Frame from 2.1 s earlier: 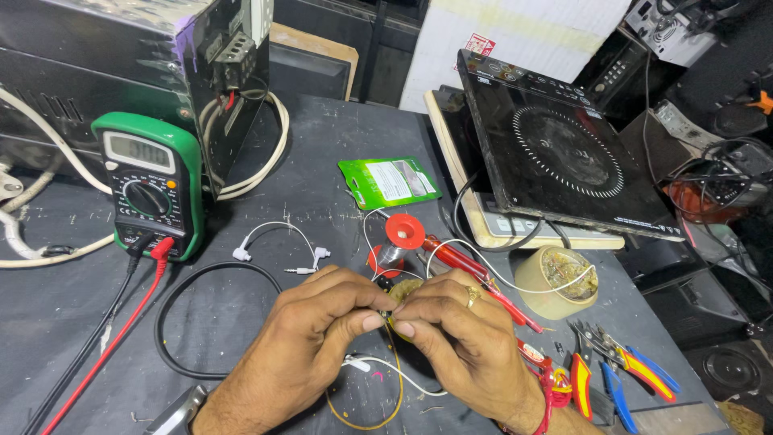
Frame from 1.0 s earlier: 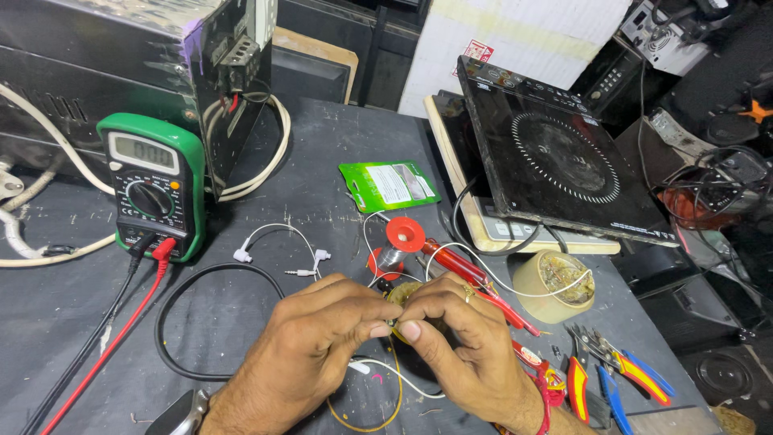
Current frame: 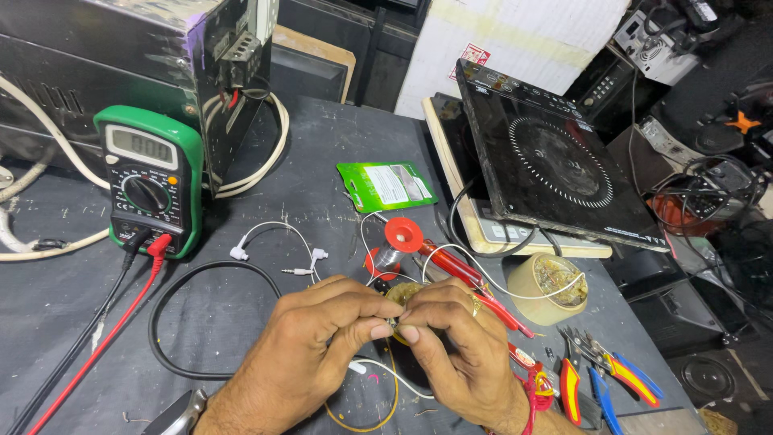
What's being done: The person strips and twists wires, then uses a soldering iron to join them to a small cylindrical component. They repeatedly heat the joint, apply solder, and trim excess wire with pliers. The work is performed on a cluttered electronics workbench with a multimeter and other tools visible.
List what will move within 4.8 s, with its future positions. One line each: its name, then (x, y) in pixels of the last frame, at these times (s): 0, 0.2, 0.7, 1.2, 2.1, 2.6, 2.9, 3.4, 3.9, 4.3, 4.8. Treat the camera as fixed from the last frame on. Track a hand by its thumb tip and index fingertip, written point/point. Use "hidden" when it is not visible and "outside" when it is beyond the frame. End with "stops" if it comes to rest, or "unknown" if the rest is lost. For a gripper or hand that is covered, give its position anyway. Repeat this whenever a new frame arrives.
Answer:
white earphone wire: (402, 378) (403, 378) (403, 379) (404, 380) (445, 390) (459, 407) (468, 429) outside (477, 429) outside outside
small cylindrical earbud driver: (394, 323) (393, 324) (393, 324) (393, 325) hidden hidden hidden hidden hidden hidden (319, 313)
left hand: (384, 326)/(394, 309) (384, 328)/(393, 308) (385, 329)/(394, 310) (384, 330)/(395, 311) (332, 300)/(335, 283) (386, 333)/(384, 315) (441, 356)/(441, 321) (435, 347)/(434, 345) (425, 386)/(423, 279) (448, 380)/(435, 271) outside
right hand: (405, 326)/(411, 320) (404, 327)/(410, 321) (403, 330)/(410, 325) (402, 333)/(408, 325) (416, 308)/(417, 284) (442, 335)/(478, 314) (440, 348)/(497, 331) (436, 362)/(478, 302) (460, 346)/(506, 308) (591, 434)/(693, 388) outside

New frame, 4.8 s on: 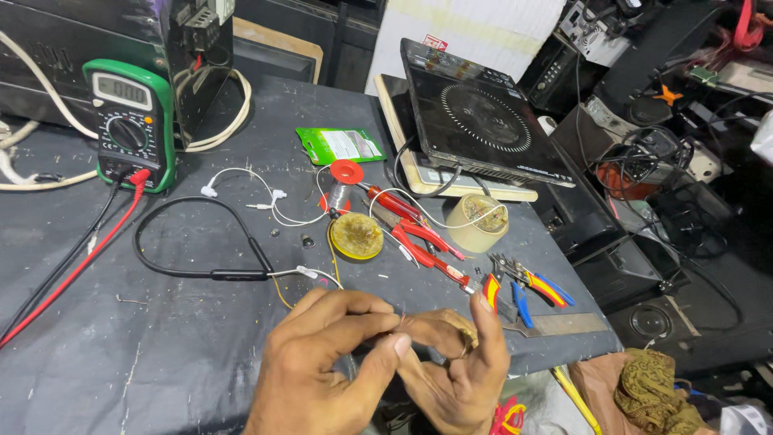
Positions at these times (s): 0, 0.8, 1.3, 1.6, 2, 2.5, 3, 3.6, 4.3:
white earphone wire: (335, 282) (326, 278) (321, 277) (352, 344) (343, 321) (334, 299) stops
left hand: (395, 346)/(392, 319) (369, 324)/(366, 323) (380, 330)/(364, 338) (376, 325)/(378, 321) (370, 289)/(366, 288) (362, 255)/(357, 254) (358, 251)/(361, 256) (335, 236)/(333, 235) (336, 231)/(325, 241)
right hand: (388, 340)/(485, 298) (392, 332)/(437, 260) (396, 330)/(412, 283) (398, 311)/(420, 276) (394, 284)/(409, 257) (378, 273)/(383, 222) (373, 254)/(379, 245) (467, 276)/(499, 247) (518, 367)/(540, 360)

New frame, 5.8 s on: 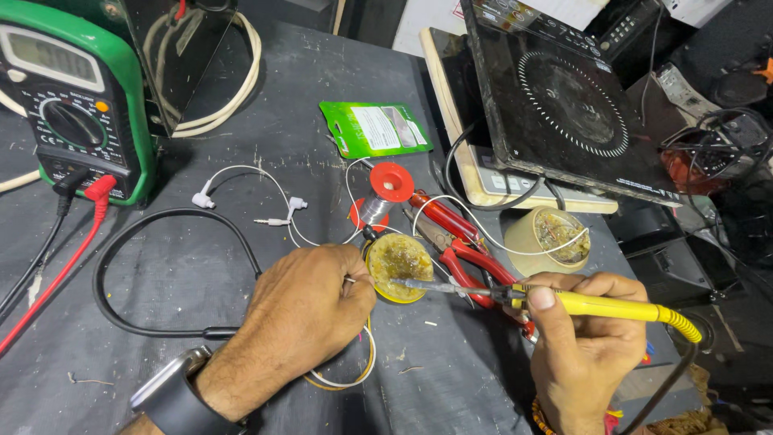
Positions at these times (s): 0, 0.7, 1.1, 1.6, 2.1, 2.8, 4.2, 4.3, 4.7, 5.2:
yellow soldering iron: (580, 303) (573, 301) (573, 298) (569, 298) (567, 297) (584, 296) (558, 295) (558, 295) (562, 294) (626, 311)
right hand: (540, 289)/(580, 291) (535, 292)/(572, 291) (530, 288)/(571, 287) (527, 287)/(568, 283) (527, 287)/(565, 284) (549, 285)/(585, 286) (520, 287)/(560, 279) (520, 287)/(560, 279) (523, 286)/(564, 278) (597, 293)/(628, 301)

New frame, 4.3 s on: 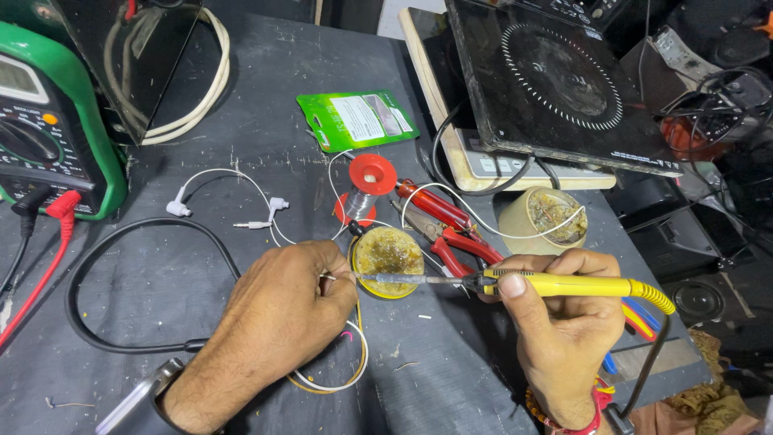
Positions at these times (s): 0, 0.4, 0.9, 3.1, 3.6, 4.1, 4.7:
white earphone wire: (364, 365) (364, 366) (364, 367) hidden (212, 376) (337, 384) (346, 384)
yellow soldering iron: (552, 285) (556, 284) (631, 300) (459, 182) outside hidden hidden
right hand: (513, 278)/(555, 267) (517, 277)/(558, 266) (594, 279)/(628, 285) (430, 164)/(427, 169) (339, 332)/(365, 269) (316, 264)/(305, 260) (341, 274)/(335, 270)

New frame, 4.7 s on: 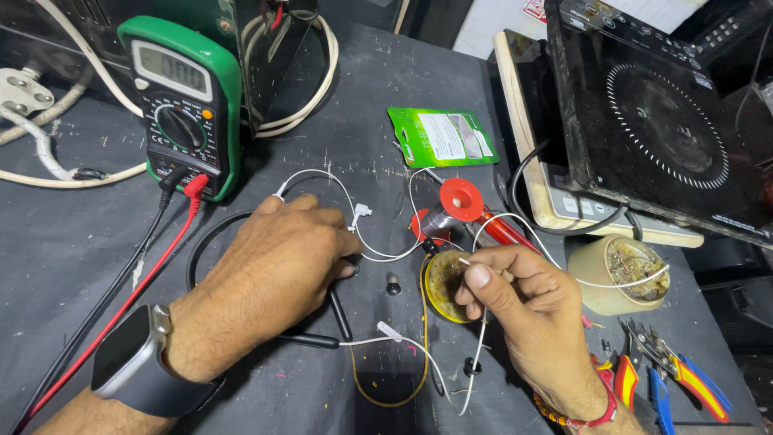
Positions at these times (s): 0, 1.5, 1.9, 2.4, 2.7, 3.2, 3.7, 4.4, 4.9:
white earphone wire: (471, 381) (497, 386) (492, 396) (447, 387) stops
small cylindrical earbud driver: (355, 268) (432, 289) (433, 293) (434, 291) (433, 290) (434, 292) stops
left hand: (345, 271)/(350, 260) (427, 296)/(440, 274) (429, 300)/(442, 284) (425, 297)/(437, 277) (425, 296)/(432, 281) (427, 299)/(434, 283) (432, 303)/(438, 286) stops
right hand: (477, 274)/(464, 269) (490, 301)/(475, 300) (478, 305)/(471, 311) (467, 308)/(467, 309) (461, 307)/(462, 305) stops

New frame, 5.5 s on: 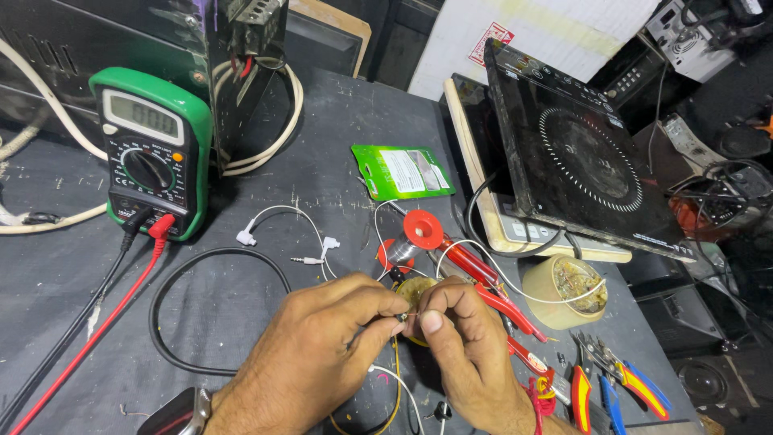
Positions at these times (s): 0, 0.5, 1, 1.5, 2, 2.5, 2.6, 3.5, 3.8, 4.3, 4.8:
white earphone wire: (412, 401) (412, 401) (413, 401) (416, 403) (415, 403) (416, 403) (415, 403) (416, 404) (417, 404) (416, 406) (455, 404)
small cylindrical earbud driver: (402, 317) (403, 319) (402, 319) (407, 321) (408, 321) (408, 322) (408, 322) (409, 328) (411, 332) hidden hidden
left hand: (397, 329)/(400, 308) (400, 330)/(399, 309) (400, 330)/(400, 309) (403, 334)/(403, 313) (404, 338)/(404, 314) (404, 336)/(403, 312) (404, 336)/(404, 312) (397, 339)/(406, 314) (401, 345)/(410, 325) (392, 337)/(407, 318) (395, 340)/(417, 306)
right hand: (432, 315)/(425, 319) (422, 323)/(424, 324) (417, 326)/(411, 310) (429, 321)/(419, 319) (425, 324)/(416, 326) (425, 325)/(418, 327) (425, 327)/(416, 328) (422, 329)/(422, 327) (422, 329)/(422, 328) (410, 329)/(404, 322) (418, 326)/(405, 325)

